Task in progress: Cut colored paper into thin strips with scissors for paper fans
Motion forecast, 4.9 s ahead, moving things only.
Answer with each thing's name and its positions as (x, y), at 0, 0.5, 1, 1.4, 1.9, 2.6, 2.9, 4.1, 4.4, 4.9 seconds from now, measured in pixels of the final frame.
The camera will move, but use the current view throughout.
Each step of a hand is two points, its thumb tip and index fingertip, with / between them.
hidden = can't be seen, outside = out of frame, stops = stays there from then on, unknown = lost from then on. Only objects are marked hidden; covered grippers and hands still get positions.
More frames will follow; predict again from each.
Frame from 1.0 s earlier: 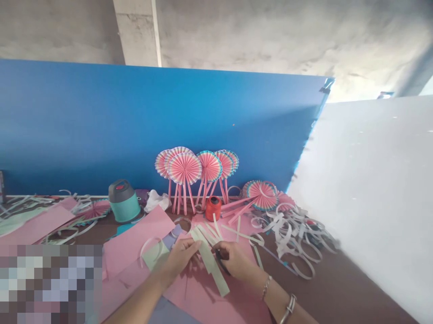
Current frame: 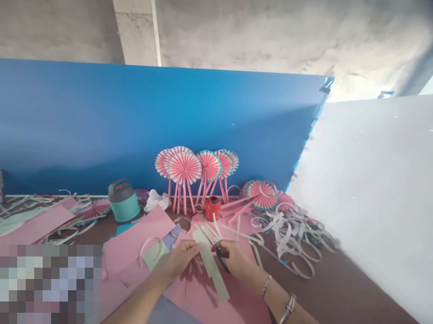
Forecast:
light green paper strip: (211, 265) (192, 234) (189, 232) (190, 233) stops
left hand: (205, 242)/(205, 259) (186, 227)/(186, 230) (182, 224)/(180, 228) stops
right hand: (213, 256)/(211, 255) (213, 257)/(214, 249) (218, 270)/(215, 257) (217, 269)/(215, 259) (216, 269)/(215, 259) (217, 269)/(215, 259) (216, 268)/(215, 258) (223, 263)/(216, 262) stops

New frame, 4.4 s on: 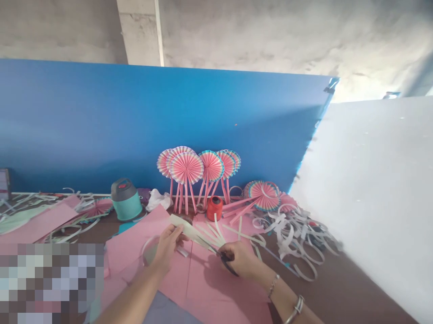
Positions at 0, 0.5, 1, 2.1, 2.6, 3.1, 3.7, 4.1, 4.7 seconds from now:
left hand: (185, 225)/(184, 229) (184, 225)/(185, 229) (194, 232)/(193, 229) (200, 236)/(198, 235) stops

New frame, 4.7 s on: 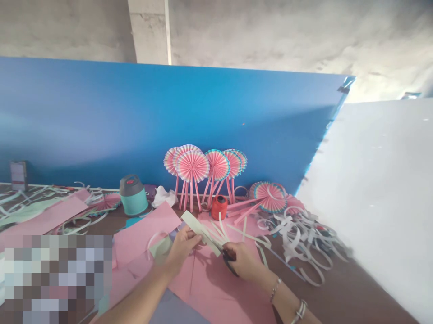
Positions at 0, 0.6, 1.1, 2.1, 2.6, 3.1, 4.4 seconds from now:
light green paper strip: (201, 232) (201, 232) (201, 233) (207, 242) (208, 243) stops
left hand: (203, 235)/(203, 229) (203, 235)/(203, 230) (202, 231)/(202, 235) (209, 238)/(212, 243) (210, 240)/(213, 245) (210, 239)/(211, 245) (203, 231)/(203, 238)
right hand: (226, 259)/(228, 263) (227, 260)/(223, 261) (227, 258)/(226, 263) (220, 260)/(216, 242) (221, 260)/(223, 226) (221, 262)/(221, 227) (221, 259)/(218, 234)

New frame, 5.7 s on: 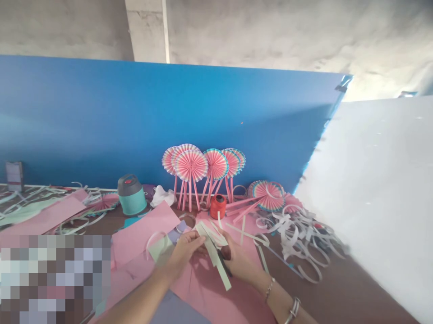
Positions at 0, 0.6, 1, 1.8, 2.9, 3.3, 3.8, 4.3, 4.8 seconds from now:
light green paper strip: (212, 252) (213, 253) (214, 253) (214, 254) (198, 227) stops
black-handled scissors: (221, 254) (220, 254) (221, 253) (221, 252) (228, 243) (228, 242) (228, 247) (226, 253) (226, 255)
left hand: (208, 236)/(206, 243) (209, 237)/(208, 244) (208, 237)/(207, 245) (209, 236)/(206, 245) (194, 224)/(194, 230) stops
right hand: (218, 262)/(217, 233) (218, 262)/(216, 232) (219, 262)/(216, 234) (219, 259)/(216, 234) (223, 243)/(221, 239) (221, 244)/(223, 234) (220, 255)/(217, 248) (218, 266)/(214, 255) (219, 267)/(215, 257)

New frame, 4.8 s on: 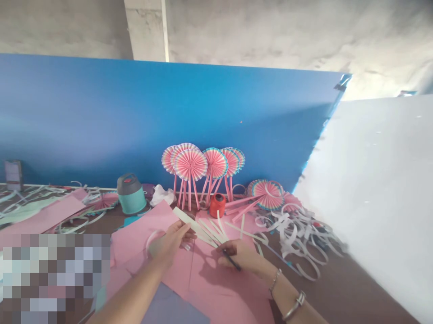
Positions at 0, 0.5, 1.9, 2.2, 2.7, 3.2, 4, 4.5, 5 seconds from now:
left hand: (192, 222)/(191, 227) (193, 223)/(192, 228) (192, 223)/(191, 230) (192, 223)/(191, 230) (192, 223)/(192, 229) (192, 223)/(192, 229) (195, 226)/(194, 232) (201, 228)/(200, 235) (202, 229)/(200, 236)
right hand: (218, 265)/(214, 255) (219, 266)/(214, 256) (220, 265)/(215, 257) (220, 265)/(215, 258) (221, 265)/(217, 260) (221, 265)/(217, 260) (220, 267)/(217, 260) (218, 266)/(222, 264) (217, 264)/(219, 262)

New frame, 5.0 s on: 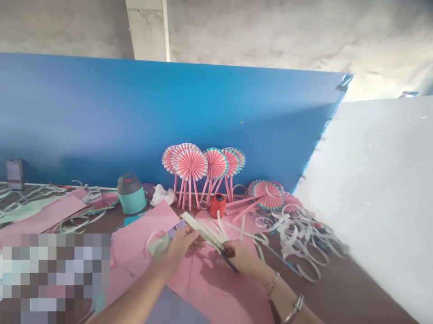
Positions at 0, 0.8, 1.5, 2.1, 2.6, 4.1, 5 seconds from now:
light green paper strip: (202, 229) (202, 230) (202, 230) (202, 231) (206, 235) (209, 237) (209, 240)
left hand: (202, 229)/(200, 236) (202, 230)/(201, 236) (203, 230)/(200, 237) (202, 229)/(198, 237) (205, 233)/(202, 242) (210, 236)/(208, 245) (209, 237)/(208, 247)
right hand: (217, 264)/(219, 262) (218, 264)/(221, 263) (220, 262)/(223, 264) (218, 264)/(225, 264) (223, 264)/(222, 264) (222, 262)/(215, 236) (223, 263)/(213, 240)

